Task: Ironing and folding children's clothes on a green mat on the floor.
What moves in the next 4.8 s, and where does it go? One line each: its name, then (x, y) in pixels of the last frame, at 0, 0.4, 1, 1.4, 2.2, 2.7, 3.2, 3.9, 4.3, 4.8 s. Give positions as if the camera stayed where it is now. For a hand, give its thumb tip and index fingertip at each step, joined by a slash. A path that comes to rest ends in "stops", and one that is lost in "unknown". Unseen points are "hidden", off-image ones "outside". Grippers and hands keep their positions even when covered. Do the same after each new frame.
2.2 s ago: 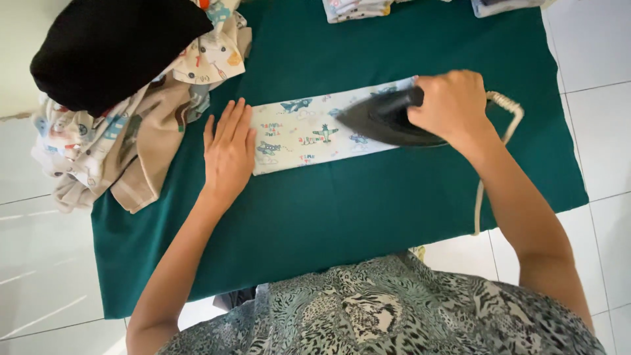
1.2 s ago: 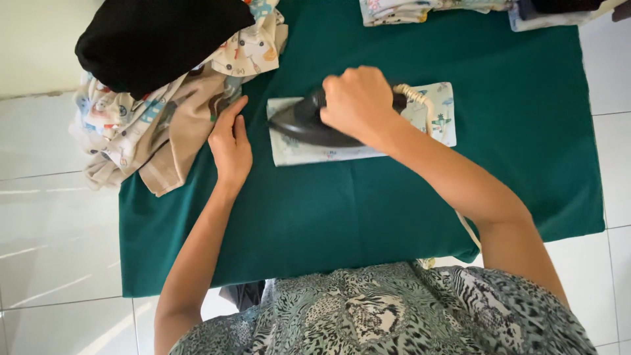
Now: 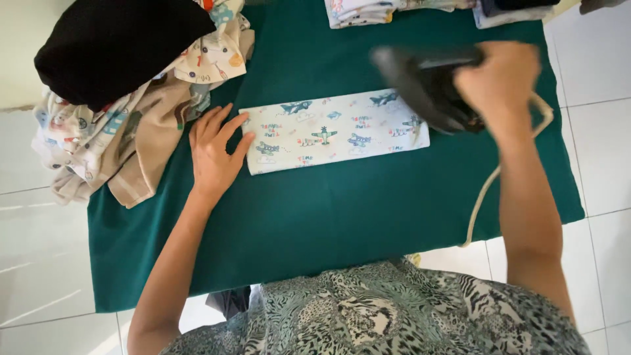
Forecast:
black clothes iron: (439, 87) (529, 40) (527, 40) (529, 46) stops
white airplane-print garment: (335, 131) (335, 131) (335, 131) (335, 131) (348, 106) (334, 160) (335, 132) (329, 151) (335, 134) (328, 139)
left hand: (251, 134)/(244, 114) (247, 136)/(240, 117) (245, 136)/(239, 117) (249, 136)/(243, 117) (283, 94)/(317, 102) (316, 67)/(310, 44) (312, 173)/(284, 130) (302, 199)/(267, 137) (322, 132)/(282, 90) (299, 138)/(276, 109)
right hand: (472, 69)/(474, 65) (552, 54)/(544, 78) (538, 63)/(548, 65) (447, 118)/(458, 119) (396, 132)/(394, 93) (358, 235)/(319, 217) (335, 159)/(324, 148) (336, 215)/(316, 166) (346, 126)/(333, 108) (310, 136)/(308, 104)

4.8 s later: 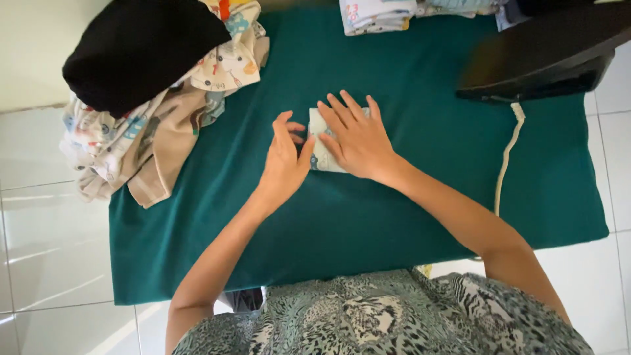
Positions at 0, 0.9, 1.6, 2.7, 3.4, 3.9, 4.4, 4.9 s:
white airplane-print garment: (340, 140) (366, 39) outside outside stops
black shorts: (143, 51) (143, 51) (143, 51) (143, 51) (141, 20) (283, 37) (381, 32) (355, 145)
cream animal-print top with orange cuffs: (233, 15) (233, 15) (233, 15) (233, 15) (233, 15) (233, 15) (233, 15) (193, 33)
left hand: (312, 139)/(290, 109) (348, 52)/(301, 26) outside (297, 19)/outside outside outside outside (257, 148)/(261, 145)
right hand: (323, 137)/(322, 105) (378, 47)/(376, 36) (400, 3)/outside outside (247, 28)/outside outside unknown

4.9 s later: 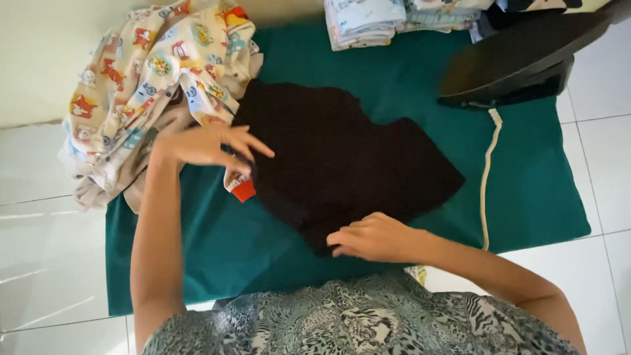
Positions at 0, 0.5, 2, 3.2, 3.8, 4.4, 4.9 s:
black shorts: (340, 163) (324, 178) (342, 139) (337, 144) (332, 137) (333, 133) (333, 147)
left hand: (245, 169)/(249, 167) (224, 104)/(190, 99) (295, 129)/(276, 101) (279, 162)/(258, 156) (260, 144)/(246, 145) (282, 163)/(241, 141) (282, 195)/(254, 169)
right hand: (345, 254)/(337, 241) (324, 83)/(331, 84) (387, 108)/(399, 80) (425, 146)/(432, 153) (440, 137)/(445, 139) (413, 156)/(430, 148) (415, 186)/(435, 172)

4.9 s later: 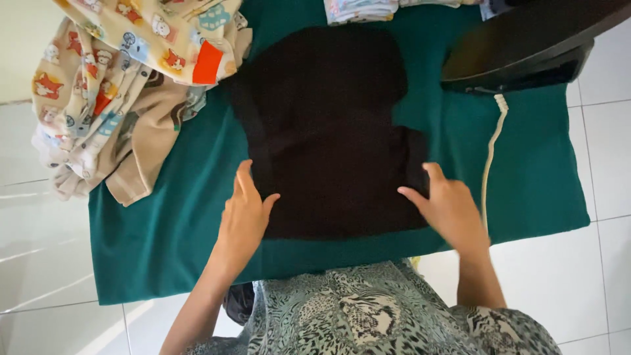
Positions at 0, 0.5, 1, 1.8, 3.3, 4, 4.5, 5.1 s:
black clothes iron: (525, 47) (518, 43) (418, 92) (358, 167) (337, 163) (402, 182) (387, 178) (397, 174)
black shorts: (327, 136) (323, 138) (323, 138) (323, 138) (323, 138) (313, 138) (311, 136) (307, 135)
left hand: (274, 186)/(244, 159) (256, 102)/(228, 73) (261, 78)/(245, 69) (280, 132)/(270, 129) (261, 183)/(242, 167) (269, 166)/(253, 161) (242, 159)/(234, 165) (236, 159)/(230, 156)
right hand: (414, 176)/(435, 161) (522, 74)/(539, 60) (456, 98)/(468, 85) (379, 180)/(374, 152) (353, 154)/(358, 146) (431, 185)/(423, 180) (409, 180)/(412, 173) (416, 167)/(422, 158)

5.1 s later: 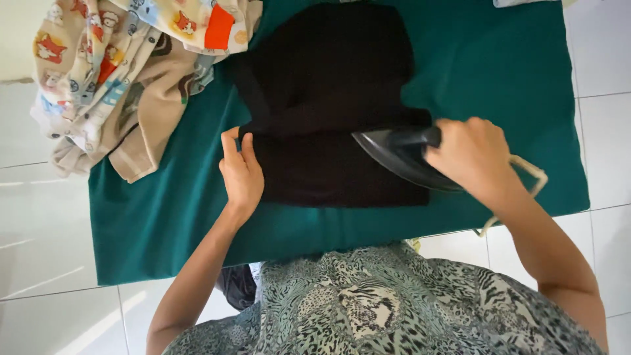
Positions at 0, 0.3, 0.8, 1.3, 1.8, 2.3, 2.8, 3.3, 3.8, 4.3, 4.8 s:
black clothes iron: (416, 155) (425, 160) (362, 159) (395, 181) (506, 38) (533, 5) (543, 6) stops
black shorts: (327, 110) (329, 109) (326, 110) (325, 109) (322, 112) (325, 110) (328, 106) (330, 142) (330, 150) (334, 137) (333, 144)
left hand: (249, 137)/(242, 133) (246, 138)/(240, 134) (246, 136)/(239, 131) (241, 133)/(233, 128) (243, 134)/(232, 128) (246, 134)/(227, 125) (274, 137)/(231, 110) (270, 181)/(240, 153) (254, 117)/(227, 113) (238, 62)/(222, 58) (265, 80)/(236, 60)
right hand: (433, 149)/(439, 139) (452, 163)/(451, 158) (372, 161)/(376, 147) (423, 190)/(418, 179) (522, 63)/(540, 59) (538, 33)/(530, 54) (416, 110)/(431, 96) (412, 152)/(422, 150) (379, 45)/(399, 38) (392, 10)/outside (418, 85)/(434, 67)

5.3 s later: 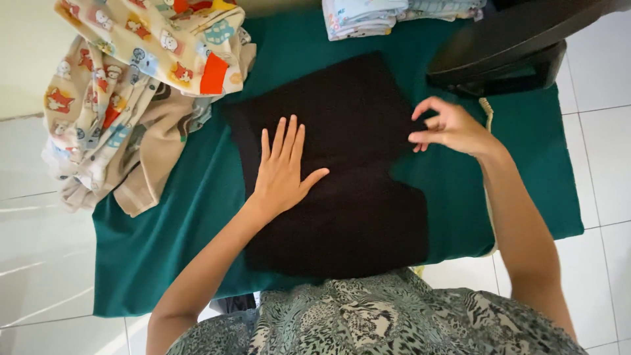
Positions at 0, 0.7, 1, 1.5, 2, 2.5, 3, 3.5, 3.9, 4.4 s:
black clothes iron: (511, 47) (511, 47) (511, 47) (511, 47) (511, 47) (511, 47) (497, 52) (318, 109) (347, 80) (303, 110)
black shorts: (330, 166) (327, 171) (328, 172) (321, 156) (324, 167) stops
left hand: (327, 170)/(300, 125) (269, 135)/(247, 120) (250, 119)/(234, 128) (218, 98)/(216, 105) (287, 133)/(283, 110) (315, 167)/(287, 108) (283, 141)/(270, 110) (253, 144)/(239, 118) stops
right hand: (414, 137)/(414, 119) (365, 79)/(370, 66) (367, 71)/(384, 66) (391, 31)/(391, 45) (317, 106)/(315, 82) (391, 102)/(409, 85) (505, 67)/(509, 72) (340, 98)/(340, 83) (366, 58)/(371, 48) (324, 92)/(327, 82)

